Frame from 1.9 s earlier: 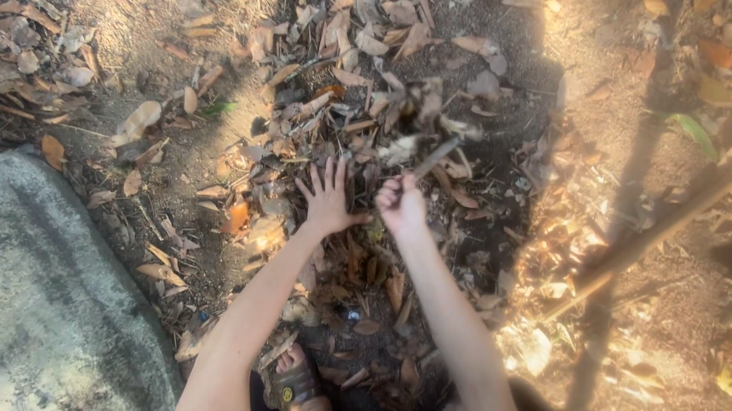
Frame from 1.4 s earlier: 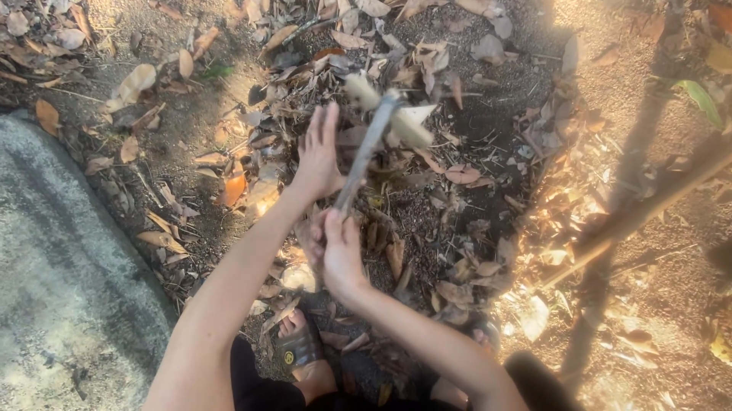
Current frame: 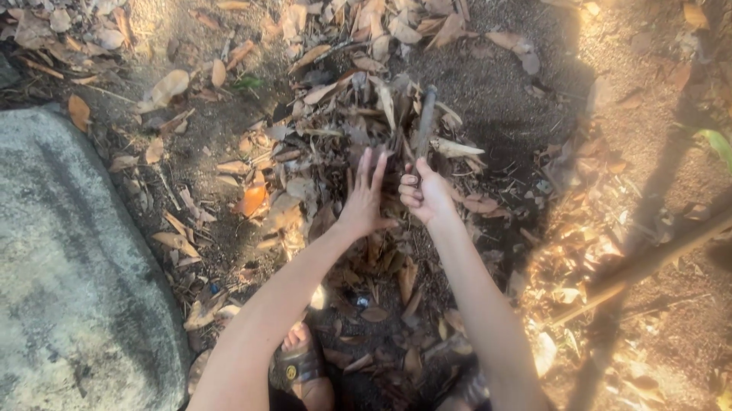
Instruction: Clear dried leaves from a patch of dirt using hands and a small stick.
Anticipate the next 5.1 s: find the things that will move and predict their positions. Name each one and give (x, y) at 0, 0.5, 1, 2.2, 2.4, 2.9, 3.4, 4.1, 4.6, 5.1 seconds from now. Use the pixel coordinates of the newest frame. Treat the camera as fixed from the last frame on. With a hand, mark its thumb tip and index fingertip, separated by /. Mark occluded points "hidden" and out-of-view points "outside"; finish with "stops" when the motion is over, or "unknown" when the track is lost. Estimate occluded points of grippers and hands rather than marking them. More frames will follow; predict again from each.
small wooden hand rake: (426, 123) (408, 164) (502, 189) (476, 120) (431, 116) (357, 162) (511, 144) (334, 75) (208, 152) (213, 157)
bunch of dried brown leaves: (372, 143) (363, 166) (371, 172) (367, 159) (356, 148) (352, 167) (359, 171) (359, 171) (359, 171) (370, 178)
left hand: (396, 226)/(381, 152) (392, 188)/(350, 116) (366, 232)/(342, 160) (318, 184)/(258, 151) (334, 184)/(275, 147) (315, 188)/(303, 147) (325, 204)/(288, 124) (374, 143)/(375, 134) (301, 167)/(282, 152) (366, 213)/(366, 141)
right hand: (421, 159)/(411, 171) (384, 229)/(368, 243) (473, 192)/(461, 193) (459, 138)/(448, 143) (418, 144)/(408, 153) (348, 240)/(341, 254) (487, 184)/(467, 196) (356, 190)/(359, 176) (446, 159)/(465, 155) (390, 159)/(402, 144)

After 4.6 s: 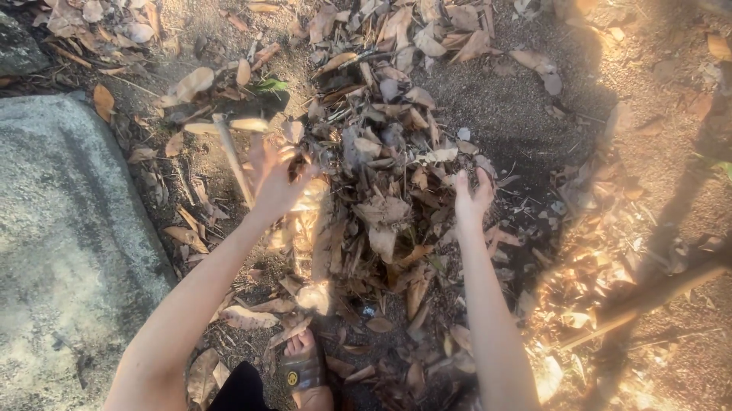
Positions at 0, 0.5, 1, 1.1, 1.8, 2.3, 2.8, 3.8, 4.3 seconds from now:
bunch of dried brown leaves: (377, 177) (391, 187) (482, 187) (513, 197) (517, 220) (502, 232) stops
left hand: (318, 170)/(300, 155) (379, 220)/(385, 150) (460, 188)/(474, 115) (473, 193)/(498, 113) (463, 174)/(463, 133) (334, 200)/(301, 136) (363, 232)/(369, 175) (409, 187)/(424, 146) (340, 192)/(304, 128)
right hand: (462, 171)/(481, 168) (408, 169)/(420, 154) (456, 180)/(493, 159) (484, 182)/(515, 164) (480, 216)/(521, 192) (445, 185)/(471, 171) (372, 205)/(408, 190) (459, 232)/(496, 204) (428, 167)/(462, 150)

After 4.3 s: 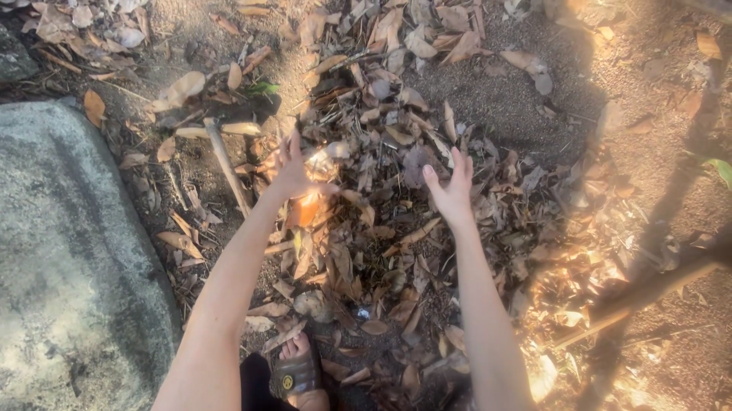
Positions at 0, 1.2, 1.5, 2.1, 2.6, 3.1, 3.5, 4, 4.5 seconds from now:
bunch of dried brown leaves: (503, 211) (524, 180) (503, 218) (510, 206) (492, 218) (492, 218) (492, 218) (492, 218) (512, 206)
left hand: (335, 193)/(298, 131) (493, 233)/(496, 192) (454, 264)/(461, 213) (382, 217)/(410, 213) (311, 277)/(360, 288) (333, 226)/(315, 150) (362, 206)/(350, 188) (457, 189)/(461, 163) (469, 205)/(473, 145)
right hand: (422, 165)/(455, 147) (528, 188)/(552, 165) (483, 231)/(508, 214) (479, 202)/(517, 183) (375, 221)/(402, 181) (397, 202)/(427, 171) (392, 188)/(418, 175) (457, 173)/(471, 162) (520, 189)/(553, 181)

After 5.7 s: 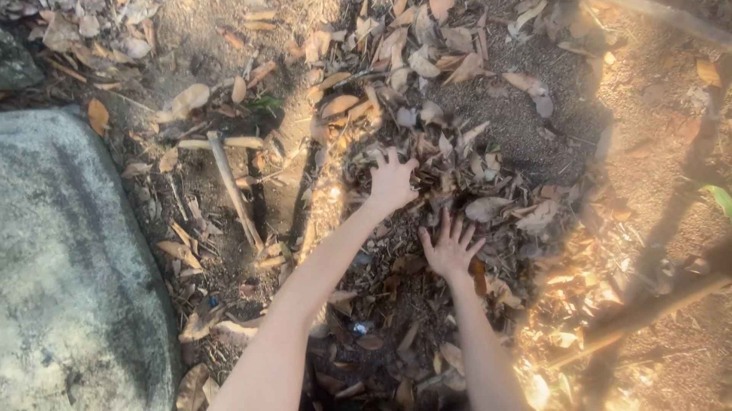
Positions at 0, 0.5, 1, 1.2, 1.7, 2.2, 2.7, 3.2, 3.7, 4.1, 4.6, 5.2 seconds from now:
bunch of dried brown leaves: (509, 223) (490, 210) (491, 220) (493, 213) (495, 221) stops
left hand: (413, 197)/(413, 164) (473, 197)/(471, 168) (442, 208)/(440, 167) (397, 220)/(370, 151) (383, 232)/(345, 179) (384, 222)/(346, 172) (417, 208)/(416, 180) (437, 242)/(435, 170) (431, 188)/(413, 141) (415, 197)/(416, 189) (450, 187)/(453, 174) (268, 190)/(250, 165)
right hand: (421, 229)/(447, 208) (503, 218)/(497, 206) (466, 230)/(492, 209) (458, 201)/(483, 181) (420, 158)/(447, 141) (396, 184)/(409, 165) (508, 191)/(522, 172) (432, 221)/(475, 182) (413, 213)/(448, 194) (410, 215)/(450, 192) (505, 202)/(521, 194) (407, 219)/(431, 201)

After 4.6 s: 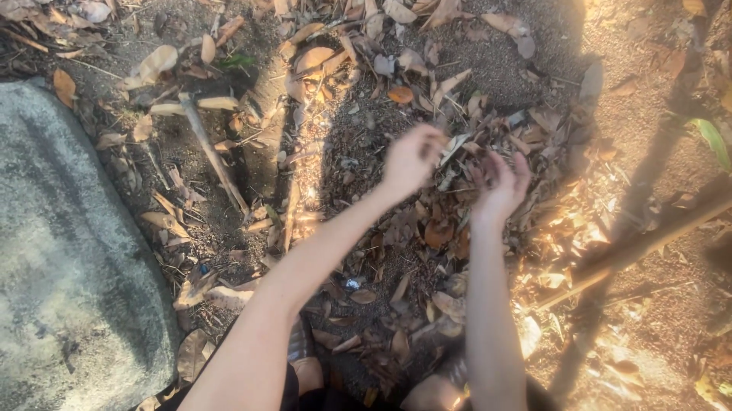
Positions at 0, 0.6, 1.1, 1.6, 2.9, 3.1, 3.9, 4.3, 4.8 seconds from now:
small wooden hand rake: (206, 142) (206, 142) (267, 61) (329, 62) (442, 85) (420, 117) (270, 86) (375, 159) (273, 105)
left hand: (441, 149)/(444, 135) (253, 166)/(231, 140) (296, 94)/(287, 84) (356, 102)/(369, 111) (437, 123)/(439, 136) (407, 155)/(409, 169) (292, 111)/(313, 118) (421, 196)/(442, 212) (342, 128)/(358, 130)
right hand: (498, 160)/(514, 151) (399, 186)/(422, 166) (407, 184)/(427, 170) (410, 185)/(427, 168) (412, 191)/(433, 173) (409, 191)/(427, 172) (409, 188)/(419, 179) (396, 195)/(406, 186) (407, 199)/(411, 191)

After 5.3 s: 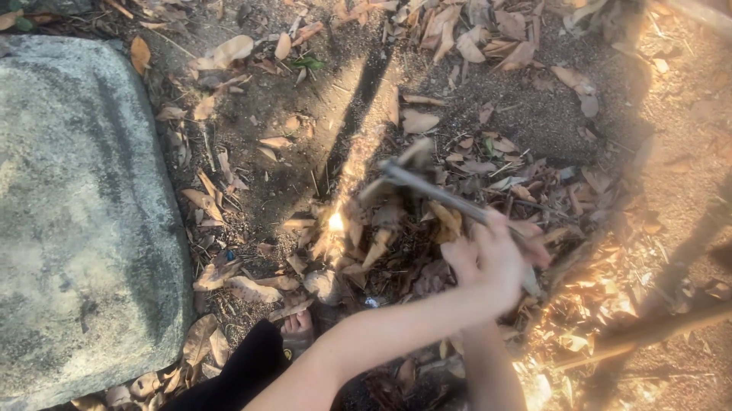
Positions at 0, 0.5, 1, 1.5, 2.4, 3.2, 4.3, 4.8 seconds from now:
small wooden hand rake: (426, 190) (408, 69) (426, 159) (402, 105) (327, 120) (327, 120) (265, 114) (266, 128)
left hand: (492, 211)/(515, 221) (425, 106)/(435, 122) (444, 211)/(455, 222) (417, 168)/(433, 183) (451, 244)/(451, 184) (474, 192)/(488, 175) (325, 141)/(304, 137) (363, 177)/(353, 131)
right hand: (446, 225)/(455, 208) (440, 232)/(451, 210) (457, 215)/(461, 213) (466, 211)/(472, 208) (455, 195)/(473, 182) (493, 177)/(508, 151) (415, 209)/(444, 183) (412, 209)/(442, 179)

